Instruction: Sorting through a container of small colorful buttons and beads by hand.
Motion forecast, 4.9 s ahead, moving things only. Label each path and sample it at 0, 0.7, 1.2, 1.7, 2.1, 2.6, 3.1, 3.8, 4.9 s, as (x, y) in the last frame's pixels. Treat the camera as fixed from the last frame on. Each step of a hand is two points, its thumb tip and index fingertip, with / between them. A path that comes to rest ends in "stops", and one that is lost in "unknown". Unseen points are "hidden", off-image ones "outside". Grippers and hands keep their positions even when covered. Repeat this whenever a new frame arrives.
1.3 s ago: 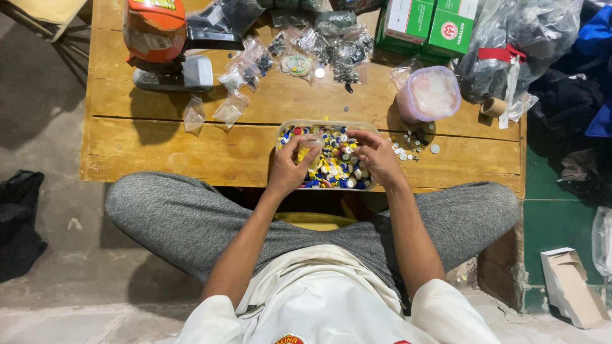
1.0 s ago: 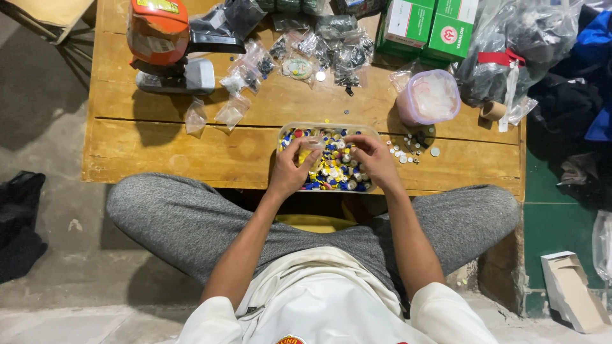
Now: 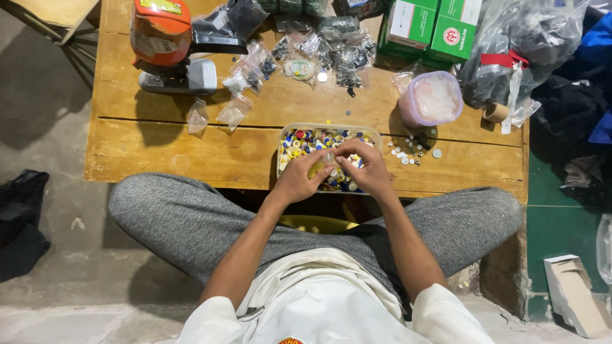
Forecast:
small clear bag of yellow buttons: (322, 162) (311, 148) (314, 149) (315, 151) (316, 152) (313, 152) (311, 150) (309, 153) (313, 158)
left hand: (334, 169)/(337, 151) (319, 155)/(316, 140) (324, 162)/(315, 150) (326, 157)/(320, 145) (325, 155)/(321, 145) (326, 155)/(319, 143) (324, 151)/(317, 143) (319, 149)/(316, 142) (326, 156)/(327, 150)
right hand: (336, 158)/(334, 152) (345, 159)/(342, 150) (352, 156)/(346, 146) (356, 199)/(352, 197) (428, 323)/(418, 318) (361, 166)/(344, 165) (354, 168)/(350, 163) (331, 180)/(333, 172) (337, 149)/(334, 146)

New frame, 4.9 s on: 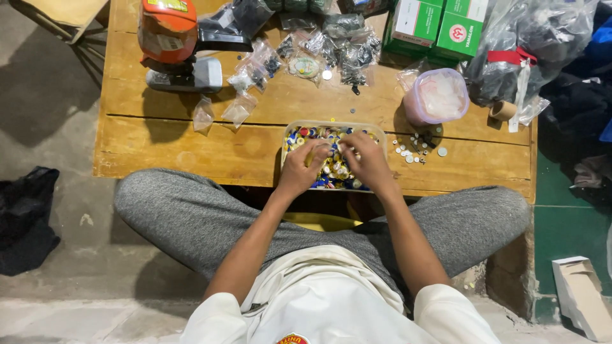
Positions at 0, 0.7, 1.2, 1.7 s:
left hand: (331, 151)/(331, 144) (319, 142)/(321, 137) stops
right hand: (342, 145)/(339, 141) (334, 154)/(327, 143) (353, 144)/(341, 134) (350, 154)/(344, 134)

